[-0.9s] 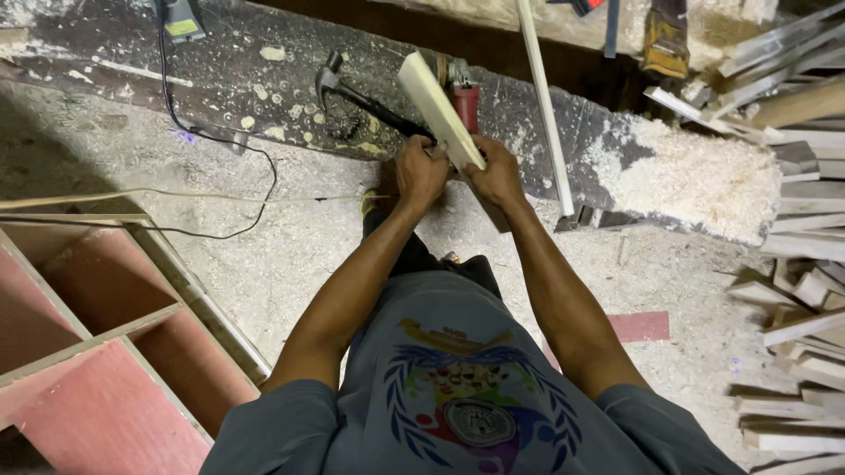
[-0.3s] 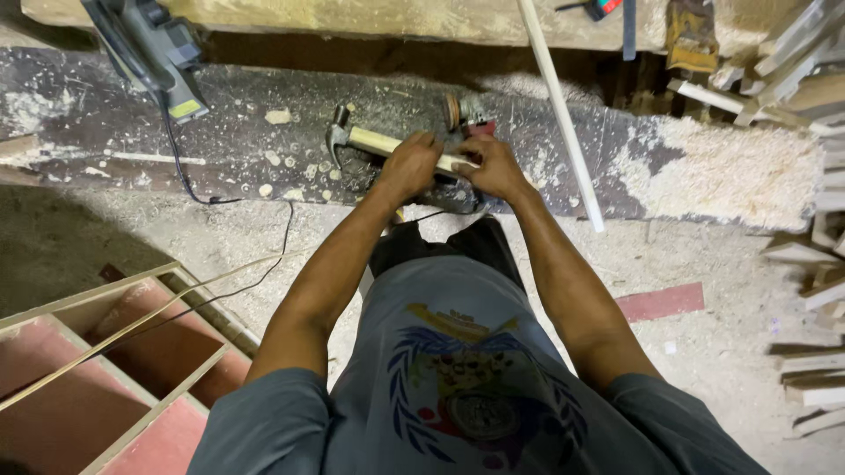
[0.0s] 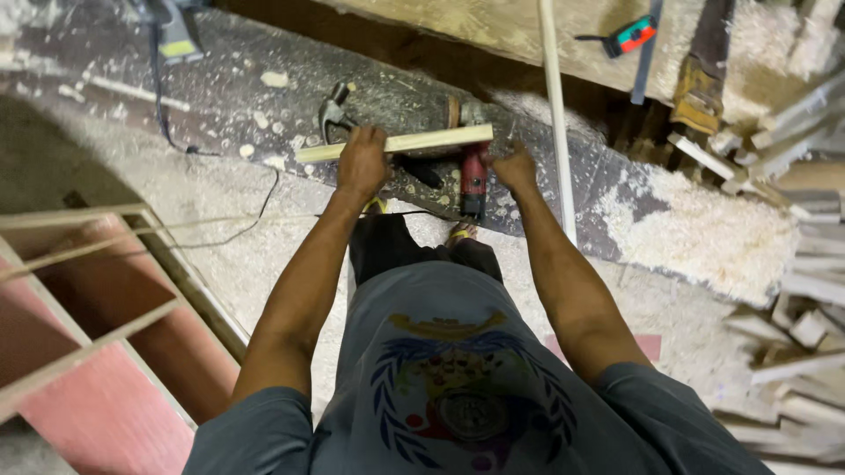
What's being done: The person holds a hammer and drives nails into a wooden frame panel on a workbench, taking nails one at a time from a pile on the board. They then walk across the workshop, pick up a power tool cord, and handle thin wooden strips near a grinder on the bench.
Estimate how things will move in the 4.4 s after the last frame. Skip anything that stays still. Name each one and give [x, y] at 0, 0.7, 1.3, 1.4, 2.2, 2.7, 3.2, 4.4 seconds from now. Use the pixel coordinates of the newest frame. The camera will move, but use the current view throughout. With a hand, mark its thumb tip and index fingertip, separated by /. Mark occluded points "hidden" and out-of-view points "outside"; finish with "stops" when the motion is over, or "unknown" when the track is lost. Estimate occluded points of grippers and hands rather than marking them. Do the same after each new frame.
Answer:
short wooden strip: [393, 144] [261, 95] [269, 90] [298, 87] [445, 147] [449, 140] [424, 137] [421, 130]
red angle grinder: [473, 161] [300, 99] [252, 87] stops
black-handled claw hammer: [393, 158] [393, 158] [343, 119] [353, 128] [539, 183] [545, 204] stops
long pale wooden strip: [554, 92] [554, 92] [554, 92] [554, 92] [554, 92] [556, 110] [542, 82] [494, 86]
left hand: [387, 155]/[385, 135] [259, 116]/[245, 102] [267, 109]/[251, 104] [295, 106]/[281, 97] [442, 155]/[441, 139] [444, 141]/[450, 128] [427, 140]/[435, 128] [424, 122]/[436, 105]
right hand: [475, 153]/[507, 133] [278, 109]/[306, 100] [347, 115]/[363, 96] [367, 139]/[380, 117] [518, 196]/[538, 186] [569, 218]/[588, 215] [550, 143]/[531, 134] [474, 133]/[463, 127]

